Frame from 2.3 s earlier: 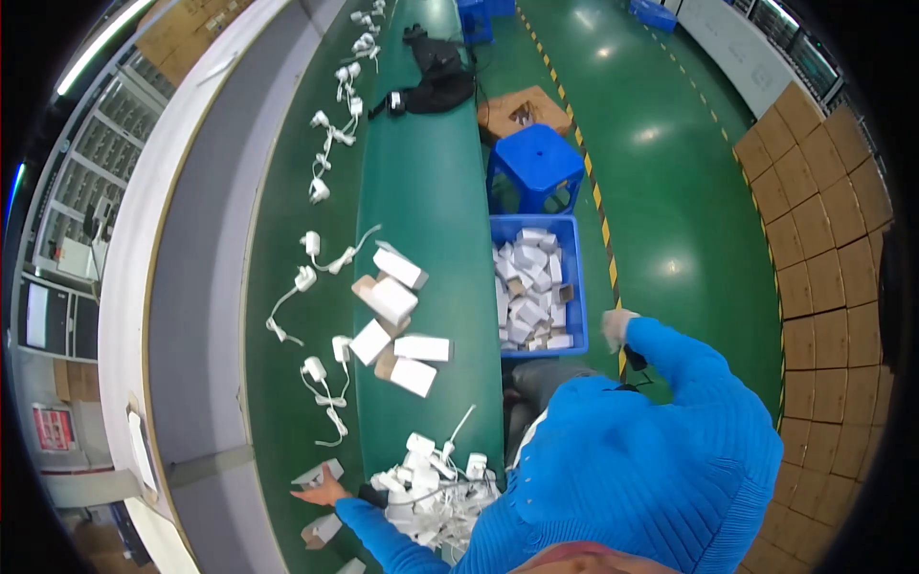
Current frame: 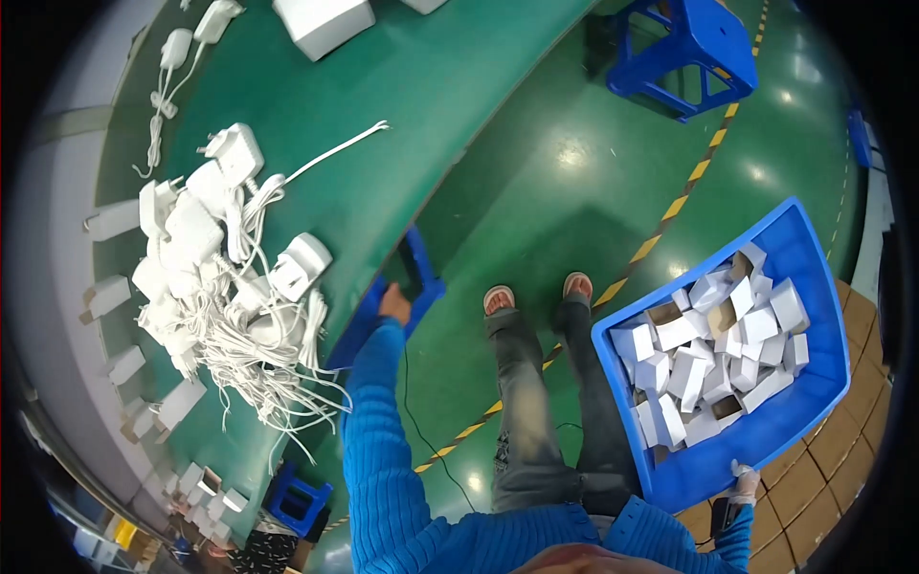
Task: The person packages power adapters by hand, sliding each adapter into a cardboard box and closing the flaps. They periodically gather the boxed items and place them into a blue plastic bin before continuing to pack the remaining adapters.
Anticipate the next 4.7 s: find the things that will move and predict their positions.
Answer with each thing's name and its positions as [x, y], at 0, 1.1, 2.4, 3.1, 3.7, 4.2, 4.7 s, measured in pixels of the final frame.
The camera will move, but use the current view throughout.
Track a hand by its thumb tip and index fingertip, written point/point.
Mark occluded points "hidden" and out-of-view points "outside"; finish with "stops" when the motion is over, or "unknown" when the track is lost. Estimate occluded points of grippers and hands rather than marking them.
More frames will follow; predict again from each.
large blue plastic bin: [722, 359] [729, 352] [746, 202] stops
blue plastic stool: [388, 298] [559, 159] hidden hidden hidden hidden hidden
bunch of white cardboard boxes: hidden hidden hidden [615, 210] [657, 187] [687, 162] [816, 205]
left hand: [387, 307]/[378, 305] [522, 220]/[479, 191] [614, 343]/[582, 258] [576, 200]/[568, 220] [698, 207]/[694, 233] [748, 276]/[692, 203] unknown
right hand: [731, 453]/[730, 452] [722, 474]/[724, 468] [854, 302]/[865, 272] [730, 177]/[724, 180] [732, 216]/[729, 195] [743, 241]/[756, 210] unknown

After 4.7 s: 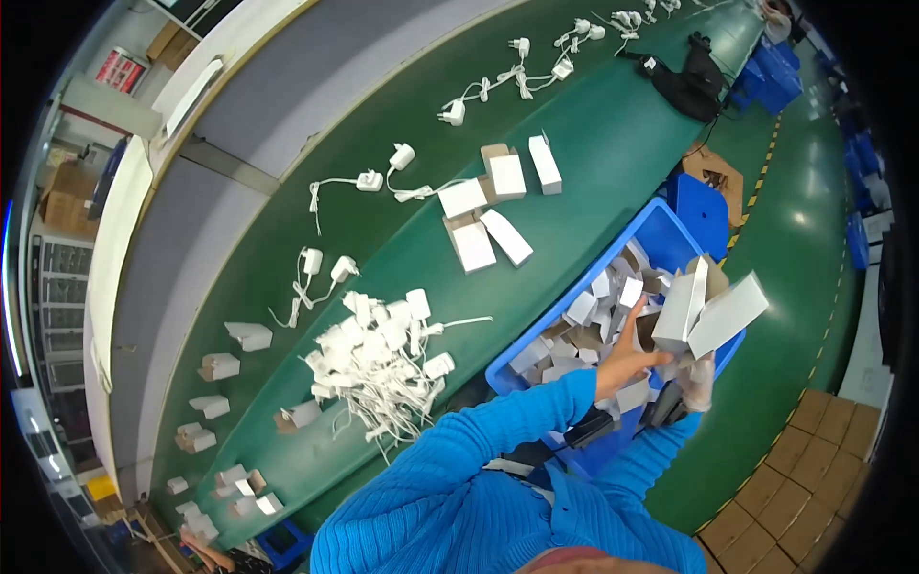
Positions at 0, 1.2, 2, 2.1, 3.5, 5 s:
bunch of white cardboard boxes: [692, 309] [457, 81] stops
bunch of white cardboard boxes: hidden [576, 365] [586, 351] [590, 350] [491, 178] [469, 154]
white power adapter with cord: [343, 268] [343, 268] [343, 268] [343, 268] [343, 268] [295, 283]
left hand: [666, 355]/[639, 296] [558, 373]/[537, 322] [584, 335]/[556, 333] [593, 344]/[567, 328] [456, 227]/[427, 207] [306, 325]/[336, 317]
right hand: [683, 342]/[693, 319] [603, 387]/[605, 395] [618, 355]/[600, 359] [625, 350]/[604, 350] [569, 177]/[560, 182] [283, 294]/[294, 262]

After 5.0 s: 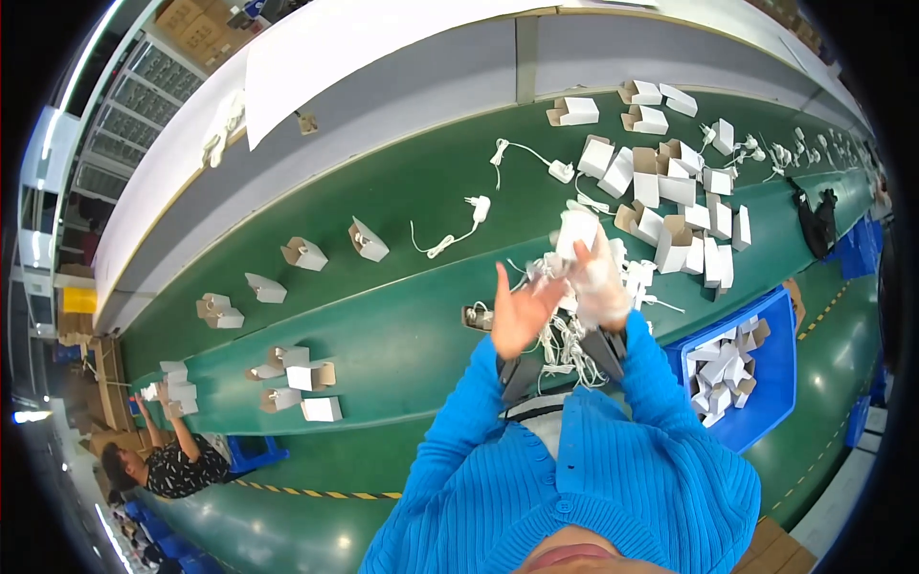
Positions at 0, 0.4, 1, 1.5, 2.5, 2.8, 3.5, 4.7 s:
small white cardboard box: [477, 317] [477, 317] [498, 291] [434, 180] [406, 192] stops
small white cardboard box: [596, 155] [596, 155] [596, 155] [596, 155] [592, 223] [568, 255] [440, 207] [440, 207]
white power adapter with cord: [577, 232] [591, 263] [600, 256] [651, 243] [602, 220] [586, 258] hidden hidden
white power adapter with cord: [480, 208] [480, 208] [480, 208] [480, 208] [480, 208] [480, 208] [500, 236] [665, 226]
left hand: [521, 266]/[556, 273] [553, 224]/[568, 215] [510, 300]/[472, 284] [454, 182]/[411, 167] [568, 238]/[582, 203] [569, 277]/[560, 240] [465, 263]/[455, 268] [625, 184]/[608, 174]
right hand: [582, 240]/[572, 212] [596, 270]/[584, 247] [603, 262]/[596, 244] [656, 244]/[641, 237] [612, 234]/[599, 214] [590, 261]/[575, 246] [509, 237]/[501, 232] [673, 231]/[662, 221]

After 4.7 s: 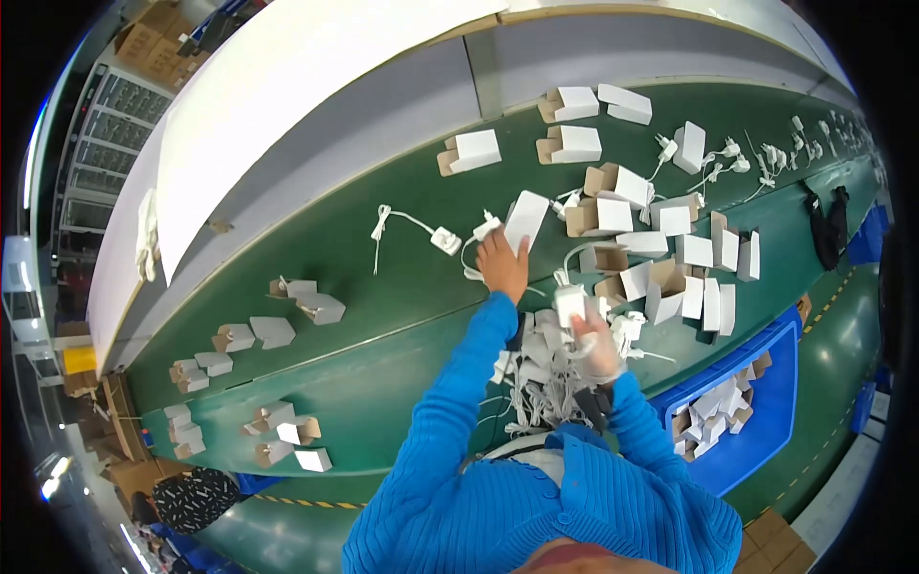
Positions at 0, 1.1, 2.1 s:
small white cardboard box: [524, 222] [490, 335] [360, 298]
white power adapter with cord: [572, 304] [524, 327] hidden
left hand: [530, 245]/[512, 231] [499, 364]/[486, 311] [447, 330]/[430, 319]
right hand: [571, 319]/[568, 298] [519, 341]/[510, 320] [447, 258]/[450, 232]

